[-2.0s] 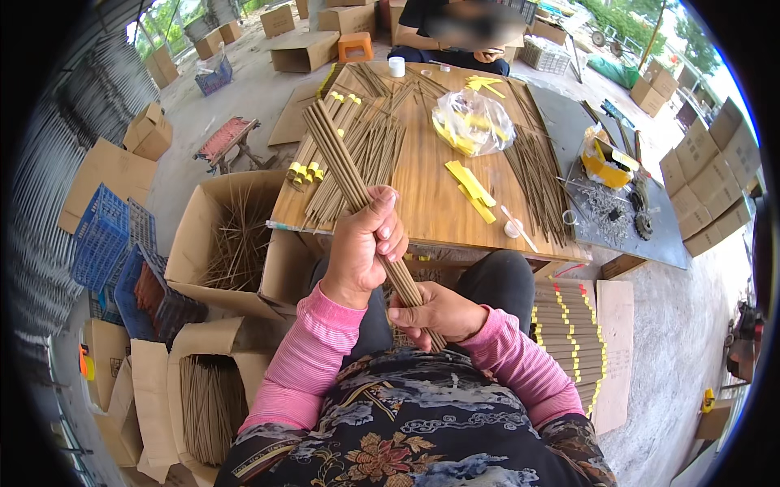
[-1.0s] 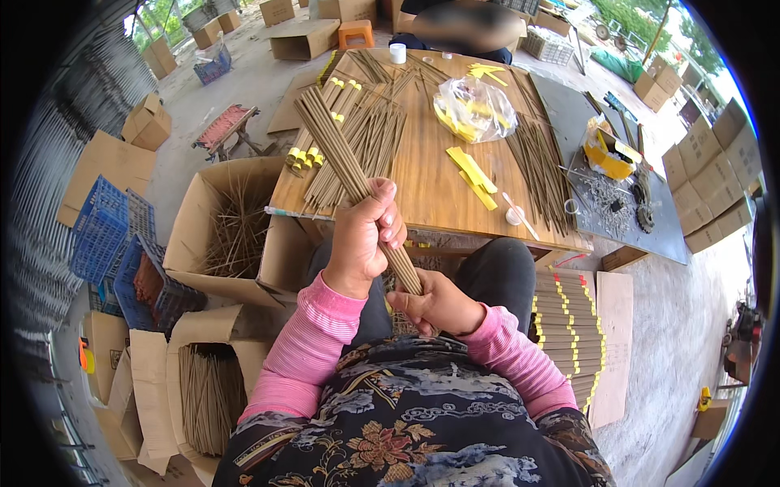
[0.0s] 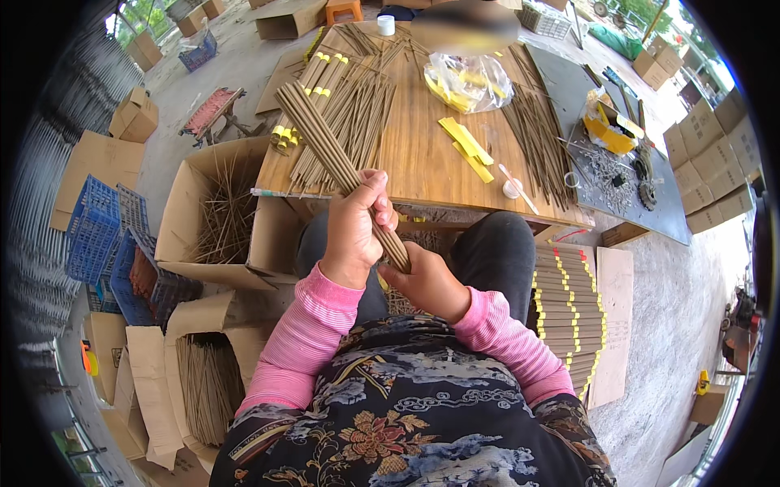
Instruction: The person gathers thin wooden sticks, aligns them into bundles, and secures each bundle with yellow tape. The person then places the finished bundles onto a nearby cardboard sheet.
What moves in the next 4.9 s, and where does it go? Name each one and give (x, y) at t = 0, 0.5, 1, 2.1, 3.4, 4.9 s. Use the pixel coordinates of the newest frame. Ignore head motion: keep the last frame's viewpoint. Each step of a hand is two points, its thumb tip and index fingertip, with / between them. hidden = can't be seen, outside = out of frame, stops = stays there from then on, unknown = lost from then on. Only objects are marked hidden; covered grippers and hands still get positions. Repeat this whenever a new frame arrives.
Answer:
bundle of thin wooden sticks: (356, 192) (352, 197) (338, 214) (335, 195) (311, 173) (262, 176)
left hand: (379, 172)/(379, 179) (357, 159)/(364, 167) (282, 135)/(288, 145) (279, 130)/(281, 137) (300, 138)/(301, 147) (250, 148)/(257, 156)
right hand: (381, 272)/(402, 268) (386, 282)/(402, 279) (399, 276)/(419, 272) (397, 249)/(413, 243) (347, 222)/(362, 215) (393, 152)/(404, 154)

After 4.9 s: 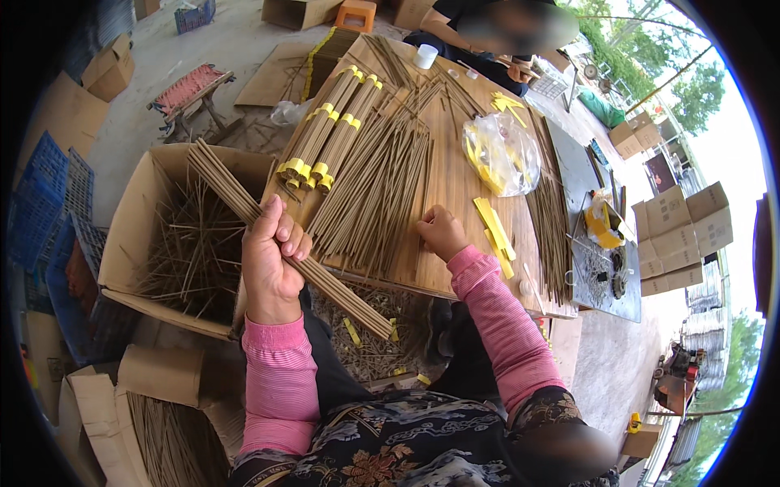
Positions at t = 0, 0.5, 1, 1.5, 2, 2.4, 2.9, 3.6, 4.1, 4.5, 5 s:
bundle of thin wooden sticks: (283, 243) (287, 240) (298, 239) (306, 242) (323, 243) (333, 246) (318, 247) (322, 244) stops
single thin wooden stick: hidden hidden hidden (428, 208) (431, 213) (346, 223) hidden hidden hidden hidden hidden
left hand: (269, 194)/(278, 209) (284, 198)/(291, 208) (300, 198)/(301, 223) (309, 202)/(314, 215) (322, 200)/(325, 224) (327, 200)/(353, 214) (311, 200)/(315, 217) (319, 202)/(323, 214) (319, 201)/(324, 213) (319, 201)/(323, 216) (326, 201)/(324, 219)
right hand: (418, 221)/(427, 225) (392, 203)/(412, 219) (392, 201)/(403, 220) (412, 210)/(417, 221) (428, 208)/(429, 220) (373, 271)/(375, 261) (386, 254)/(387, 253) (413, 216)/(420, 229) (417, 212)/(425, 225) (421, 207)/(441, 212) (428, 211)/(448, 199)

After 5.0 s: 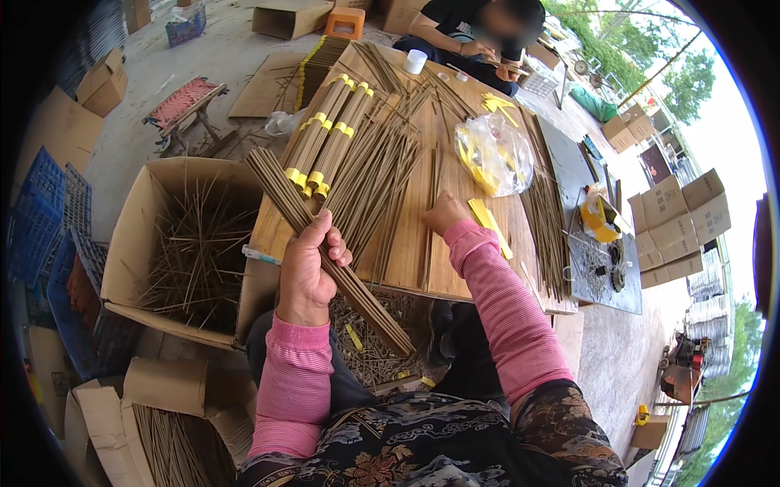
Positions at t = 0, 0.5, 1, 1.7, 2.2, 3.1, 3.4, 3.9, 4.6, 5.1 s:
bundle of thin wooden sticks: (323, 251) (326, 250) (339, 249) (375, 237) (453, 190) (402, 215) (391, 217) (382, 220) (393, 252) (393, 248)
few thin wooden sticks: (433, 217) (444, 220) (409, 215) hidden hidden hidden hidden hidden hidden hidden
left hand: (323, 209)/(322, 226) (327, 210)/(328, 226) (341, 210)/(351, 218) (387, 213)/(386, 218) (515, 217)/(505, 207) (420, 184)/(413, 182) (407, 183)/(402, 185) (386, 172)/(382, 189) (365, 160)/(365, 178) (386, 185)/(384, 196)
right hand: (424, 214)/(443, 202) (438, 217)/(450, 211) (414, 231)/(415, 230) (402, 290)/(414, 255) (427, 250)/(432, 216) (414, 281)/(419, 282) (405, 285)/(410, 290) (401, 289)/(409, 290) (401, 303)/(406, 299) (394, 298)/(400, 301)

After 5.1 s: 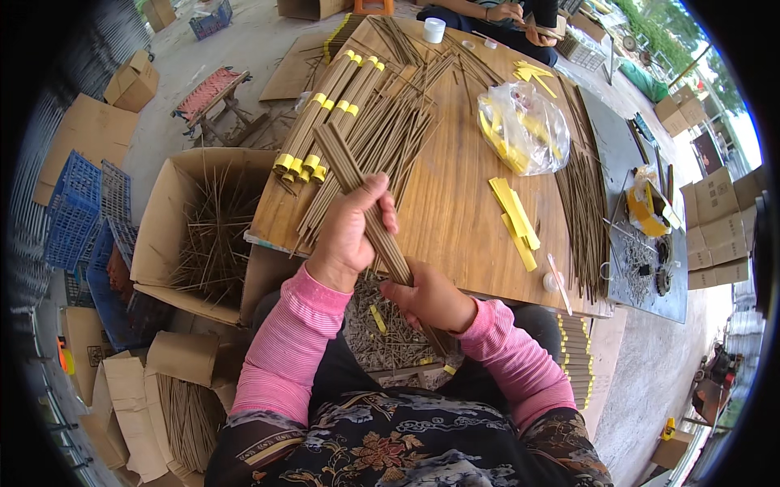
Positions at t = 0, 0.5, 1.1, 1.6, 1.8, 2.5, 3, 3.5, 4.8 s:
bundle of thin wooden sticks: (380, 236) (368, 228) (373, 223) (373, 227) (374, 224) (371, 229) (370, 226) (371, 226) (370, 218)
left hand: (368, 167)/(368, 179) (363, 166)/(363, 185) (376, 171)/(374, 181) (370, 172)/(375, 182) (382, 172)/(379, 182) (373, 176)/(375, 182) (376, 176)/(376, 185) (375, 178)/(376, 185) (391, 190)/(387, 194)

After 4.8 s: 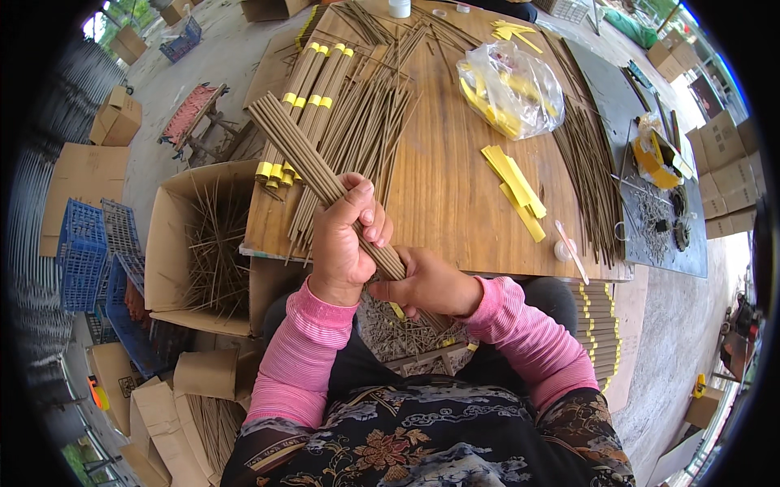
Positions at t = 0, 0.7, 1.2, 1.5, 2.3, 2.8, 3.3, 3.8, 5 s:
bundle of thin wooden sticks: (351, 214) (353, 216) (356, 212) (351, 214) (342, 208) (348, 208) (339, 209) (331, 204) (340, 203)
left hand: (364, 182)/(362, 187) (357, 180)/(357, 187) (365, 177)/(364, 186) (361, 181)/(361, 190) (358, 180)/(356, 186) (357, 177)/(357, 185) (360, 183)/(362, 201) (340, 173)/(348, 208) (349, 174)/(355, 195)
right hand: (375, 289)/(389, 285) (375, 288)/(389, 290) (381, 273)/(395, 266) (376, 280)/(392, 271) (376, 281)/(390, 276) (379, 286)/(392, 284) (390, 267)/(405, 257) (379, 278)/(390, 247) (401, 261)/(414, 257)

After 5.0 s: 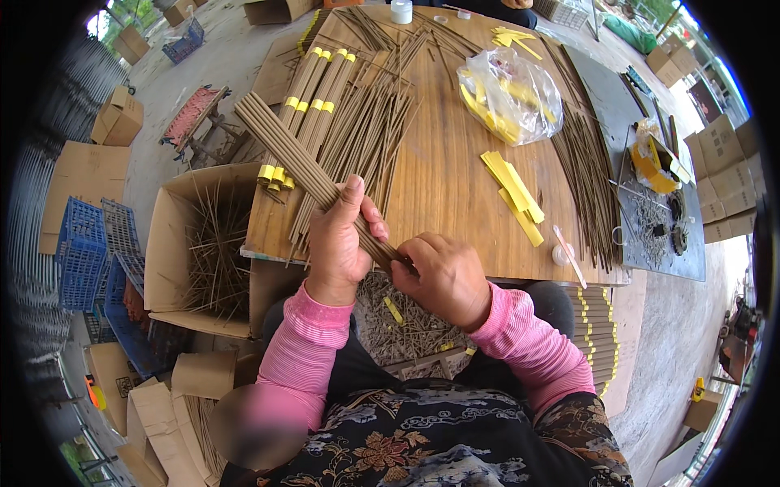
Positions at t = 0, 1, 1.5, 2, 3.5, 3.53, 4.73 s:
bundle of thin wooden sticks: (341, 207) (345, 221) (284, 209) (252, 209) (327, 221) (327, 221) (325, 194)
few thin wooden sticks: hidden hidden (402, 269) (400, 249) (452, 180) stops
left hand: (351, 178)/(356, 199) (326, 169)/(339, 192) (248, 164)/(265, 183) (210, 172)/(225, 191) (294, 160)/(303, 191) (294, 160)/(304, 190) (348, 177)/(357, 199)
right hand: (401, 264)/(414, 261) (400, 271)/(402, 266) (437, 284)/(434, 282) (473, 279)/(467, 275) (375, 280)/(388, 274) (375, 281)/(387, 275) (391, 262)/(405, 251)

